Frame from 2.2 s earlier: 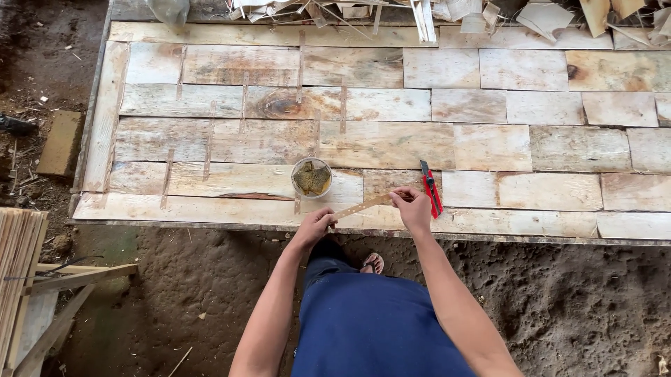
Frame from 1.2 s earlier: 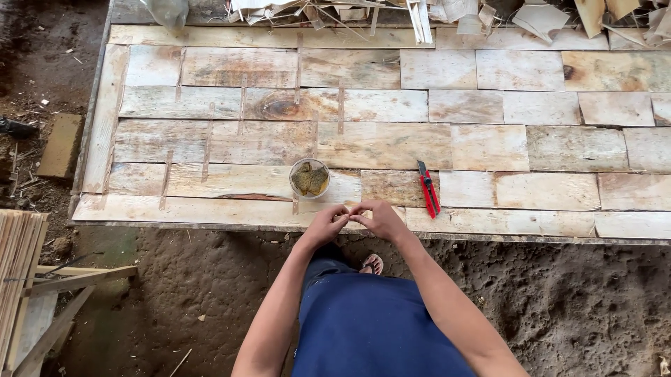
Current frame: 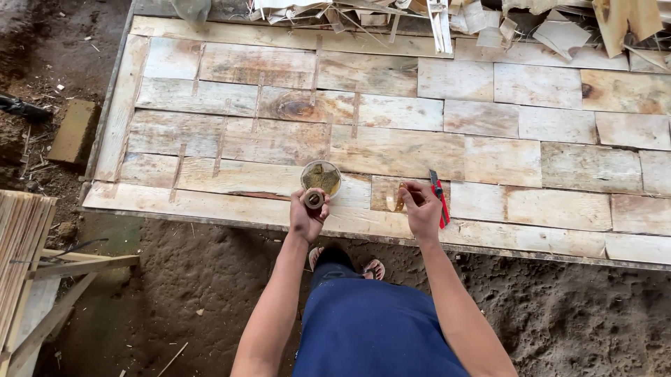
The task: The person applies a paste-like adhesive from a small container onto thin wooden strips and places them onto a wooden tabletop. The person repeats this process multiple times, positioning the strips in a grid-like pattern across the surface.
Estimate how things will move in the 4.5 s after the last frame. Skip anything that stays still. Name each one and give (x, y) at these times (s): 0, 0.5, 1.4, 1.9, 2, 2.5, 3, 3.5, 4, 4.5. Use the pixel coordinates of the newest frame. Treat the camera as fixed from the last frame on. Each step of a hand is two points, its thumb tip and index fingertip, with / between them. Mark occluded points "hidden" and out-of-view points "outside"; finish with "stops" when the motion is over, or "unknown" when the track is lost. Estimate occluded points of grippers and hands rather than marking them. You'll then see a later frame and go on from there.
clear plastic cup with sponge: (321, 178) (321, 178) (321, 178) (324, 180) (328, 184) stops
small brown tape roll: (313, 199) (290, 175) (276, 167) stops
strip of brown perforated tape: (395, 199) (374, 172) (367, 158) (384, 178) (384, 179) (315, 155) (309, 181) stops
left hand: (301, 187)/(321, 191) (286, 167)/(300, 168) (300, 177)/(296, 172) (302, 181)/(304, 184) (306, 184)/(308, 190) (301, 197)/(308, 191) (320, 217)/(333, 201) (323, 224)/(333, 195) stops
right hand: (401, 189)/(406, 183) (381, 163)/(387, 163) (370, 169)/(373, 170) (383, 194)/(386, 196) (385, 195)/(388, 197) (325, 164)/(328, 162) (333, 199)/(341, 197) (337, 199)/(337, 203) stops

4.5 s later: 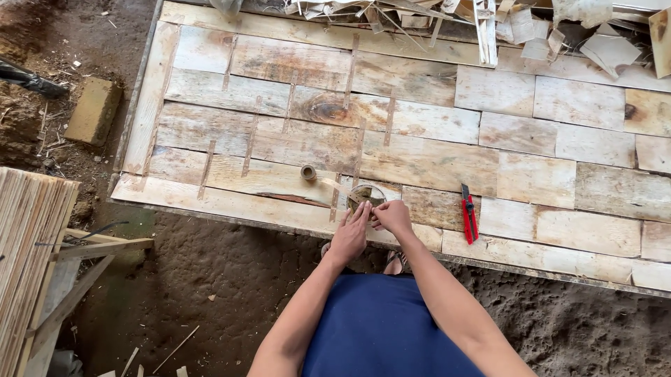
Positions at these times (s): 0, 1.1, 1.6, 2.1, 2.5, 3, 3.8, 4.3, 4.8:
strip of brown perforated tape: (345, 193) (348, 192) (361, 202) (372, 207) (377, 208) (383, 209) (394, 208) (400, 206) hidden
left hand: (359, 235)/(369, 205) (361, 233)/(374, 201) (360, 234)/(374, 204) (357, 232)/(374, 206) (359, 233)/(374, 207) (361, 232)/(373, 205) (365, 233)/(375, 205) (368, 231)/(376, 204) (382, 225)/(368, 194)
right hand: (374, 211)/(370, 213) (370, 204)/(369, 215) (381, 213)/(378, 214) (386, 213)/(386, 214) (391, 213)/(392, 215) (398, 213)/(399, 214) (411, 212)/(415, 212) (422, 212)/(424, 213) (456, 179)/(454, 181)

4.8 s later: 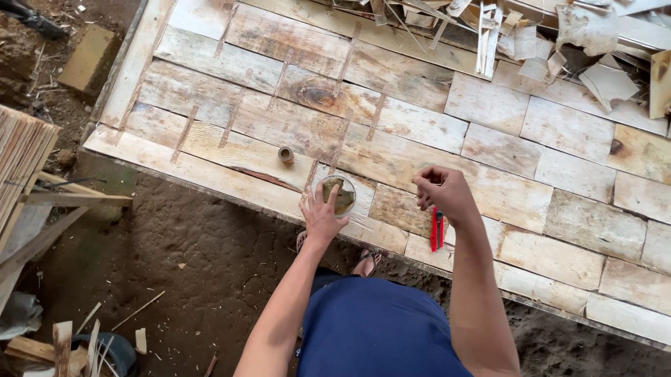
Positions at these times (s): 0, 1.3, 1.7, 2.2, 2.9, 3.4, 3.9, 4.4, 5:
clear plastic cup with sponge: (335, 194) (295, 182) stops
strip of brown perforated tape: hidden (343, 180) (348, 176) (344, 171) (356, 176) (375, 182) (388, 187) (389, 191) (376, 192)
left hand: (346, 218)/(337, 185) (343, 183)/(347, 179) (342, 184)/(350, 170) (343, 173)/(342, 155) (352, 176)/(352, 164) (361, 193)/(367, 175) (378, 198)/(386, 185) (371, 209)/(377, 195) (361, 226)/(360, 216)
right hand: (416, 181)/(414, 183) (344, 183)/(346, 188) (348, 182)/(349, 186) (343, 175)/(357, 166) (365, 176)/(375, 170) (384, 182)/(396, 175) (397, 184)/(410, 178) (405, 179)/(417, 172) (393, 161)/(399, 153)

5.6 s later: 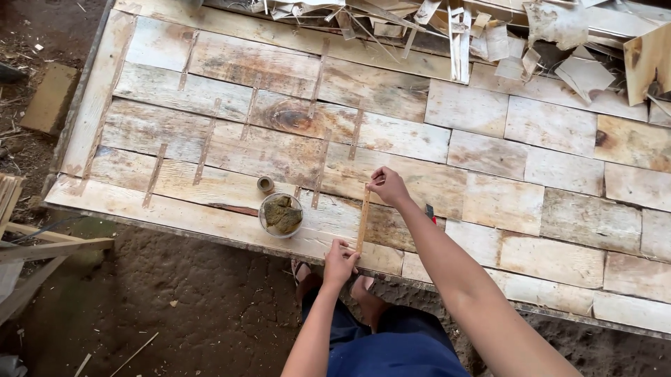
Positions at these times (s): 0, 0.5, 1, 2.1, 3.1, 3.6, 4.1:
right hand: (367, 188)/(370, 178) (370, 190)/(373, 179) (371, 191)/(374, 179) (369, 185)/(379, 179) (361, 224)/(380, 215) (357, 242)/(376, 230) (357, 248)/(373, 235)

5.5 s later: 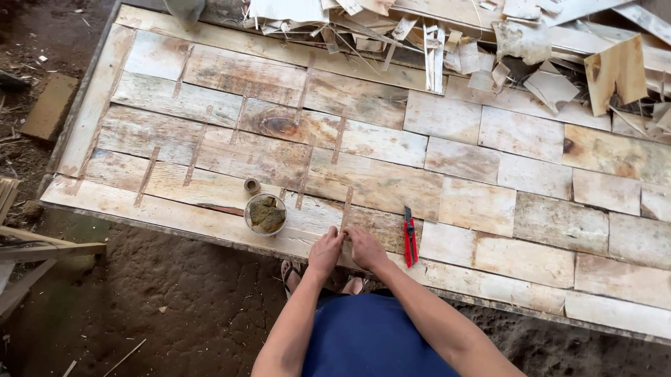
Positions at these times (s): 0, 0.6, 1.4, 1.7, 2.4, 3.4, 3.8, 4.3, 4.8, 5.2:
clear plastic cup with sponge: (265, 214) (265, 214) (265, 214) (265, 214) (265, 214) (265, 214) (265, 214) (274, 218) (339, 191) (361, 179)
small brown tape roll: (252, 186) (252, 186) (252, 186) (252, 186) (252, 186) (252, 186) (253, 183) (245, 175) (272, 173) (291, 183)
red utility knife: (409, 237) (409, 237) (409, 237) (409, 237) (409, 237) (398, 219) (399, 235) stops
left hand: (341, 244)/(341, 241) (343, 246)/(342, 244) (339, 252)/(348, 238) (339, 261)/(349, 239) (338, 254)/(327, 245) (244, 189)/(245, 178) (263, 188)/(256, 178) (256, 176)/(251, 169) (282, 171)/(279, 165) (303, 179)/(296, 171)
right hand: (355, 241)/(343, 231) (350, 213)/(347, 192) (360, 238)/(346, 220) (350, 248)/(347, 243) (414, 225)/(422, 224) (382, 218)/(392, 215) (284, 216)/(290, 212) (294, 213)/(295, 219) (359, 191)/(368, 203) (423, 84)/(428, 100)

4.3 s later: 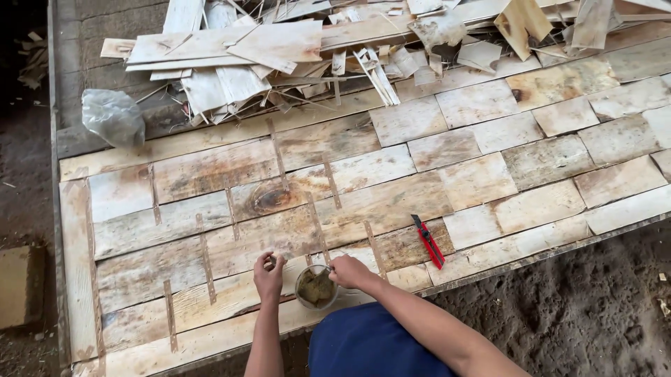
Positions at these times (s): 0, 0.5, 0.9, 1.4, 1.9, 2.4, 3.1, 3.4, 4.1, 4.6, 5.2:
clear plastic cup with sponge: (317, 286) (368, 234) (383, 214) stops
small brown tape roll: (269, 262) (296, 247) (321, 247) (321, 249) (344, 233) (359, 214) (387, 207) (386, 208) (387, 219) (396, 225) (396, 226)
split white veneer scrap: (377, 76) (377, 76) (377, 76) (416, 58) (423, 49) stops
left hand: (282, 258)/(272, 253) (305, 241)/(298, 237) (330, 239)/(320, 236) (326, 241)/(317, 241) (344, 221)/(338, 225) (370, 206)/(358, 207) (392, 201)/(391, 198) (390, 209)/(391, 196) (403, 221)/(395, 212) (400, 215)/(405, 226) (401, 218)/(405, 227)
right hand: (332, 272)/(334, 277) (381, 223)/(397, 230) (387, 105)/(394, 114) (427, 63)/(427, 66) (420, 104)/(419, 104) (406, 181)/(404, 183) (396, 213)/(392, 199) (398, 213)/(397, 201) (402, 207)/(403, 204) (405, 207)/(407, 199) (419, 195)/(423, 188)

